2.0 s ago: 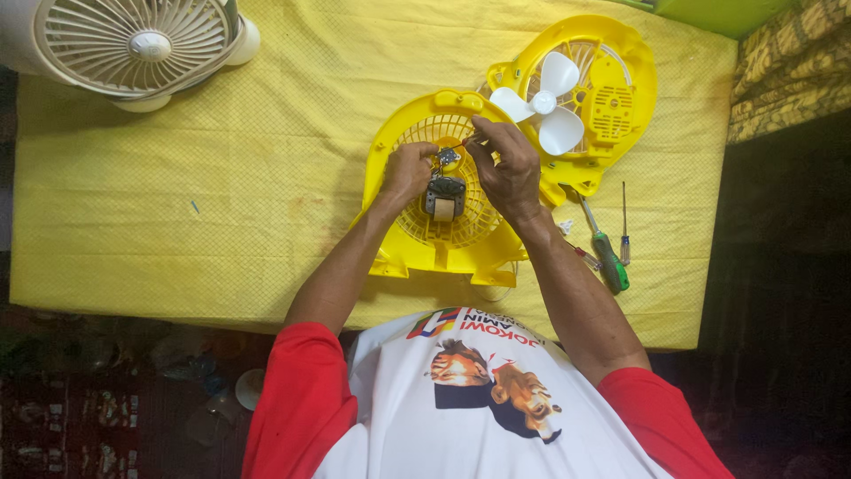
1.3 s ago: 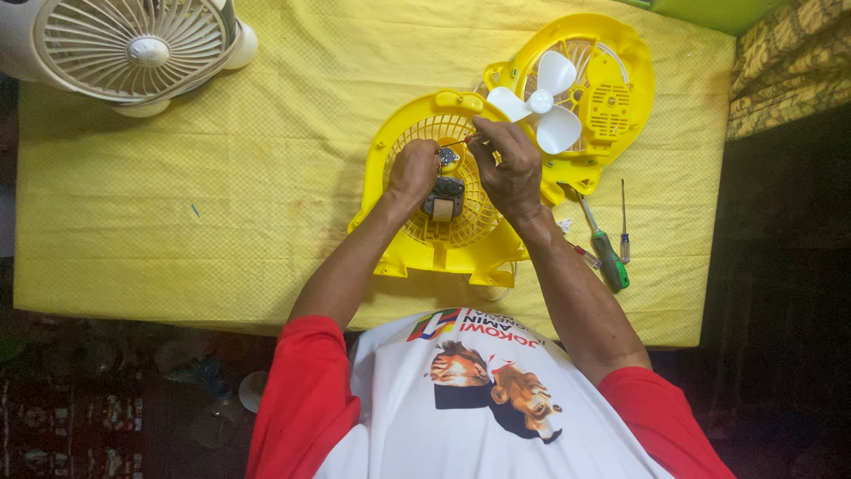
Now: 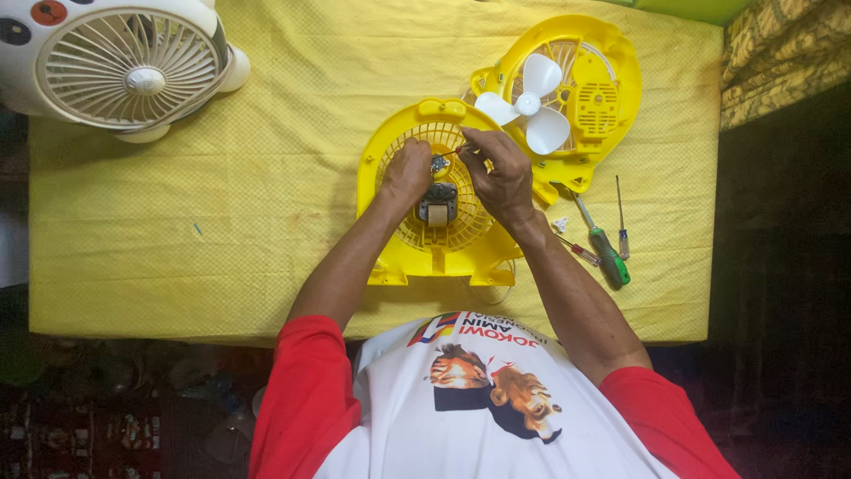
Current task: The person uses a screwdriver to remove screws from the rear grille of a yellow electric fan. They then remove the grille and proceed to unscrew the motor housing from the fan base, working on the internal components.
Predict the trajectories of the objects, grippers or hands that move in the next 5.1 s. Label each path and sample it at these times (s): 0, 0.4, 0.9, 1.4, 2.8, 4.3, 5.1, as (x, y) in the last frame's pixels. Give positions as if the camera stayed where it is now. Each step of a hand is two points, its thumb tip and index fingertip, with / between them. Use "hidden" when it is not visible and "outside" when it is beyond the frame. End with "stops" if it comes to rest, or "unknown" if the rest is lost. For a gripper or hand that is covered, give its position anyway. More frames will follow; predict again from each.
small thin screwdriver: (457, 150) (456, 150) (453, 151) (453, 151) (432, 160) (441, 155) (471, 153)
right hand: (463, 153)/(464, 130) (462, 154)/(463, 131) (458, 154)/(459, 129) (459, 154)/(460, 130) (430, 165)/(420, 138) (445, 159)/(437, 133) (476, 154)/(478, 128)

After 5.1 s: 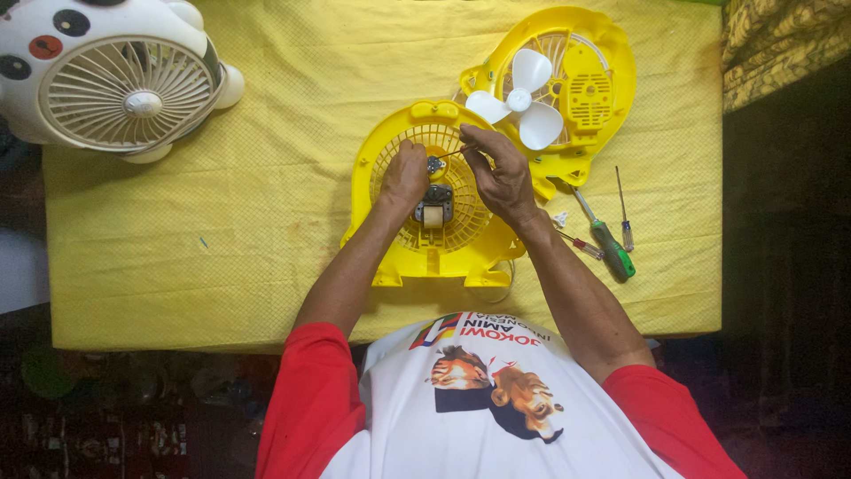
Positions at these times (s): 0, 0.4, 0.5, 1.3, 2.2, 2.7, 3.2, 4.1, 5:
small thin screwdriver: (460, 150) (443, 153) (442, 153) (438, 152) (451, 150) (466, 148) (472, 150) (455, 154) (459, 170)
right hand: (466, 151)/(465, 125) (446, 157)/(443, 131) (444, 157)/(441, 132) (441, 155)/(438, 127) (460, 151)/(462, 126) (478, 149)/(483, 128) (478, 151)/(484, 129) (459, 157)/(462, 133) (467, 167)/(472, 141)

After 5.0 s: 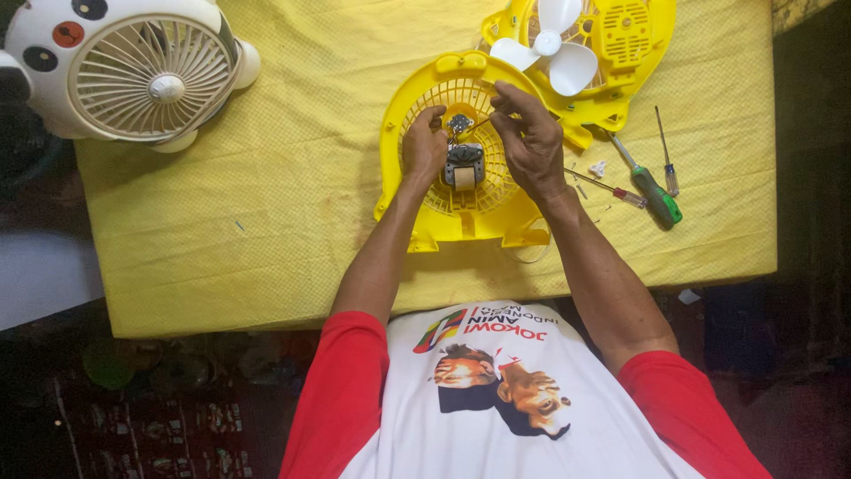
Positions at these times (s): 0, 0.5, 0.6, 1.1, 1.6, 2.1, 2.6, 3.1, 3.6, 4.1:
small thin screwdriver: (487, 120) (468, 105) stops
right hand: (494, 117)/(498, 85) (471, 103)/(472, 77) (469, 102)/(468, 76) (459, 100)/(453, 77) (459, 100)/(453, 78) (464, 97)/(457, 74) (460, 100)/(455, 78) (464, 101)/(459, 79) (462, 102)/(455, 75) (462, 104)/(447, 77)

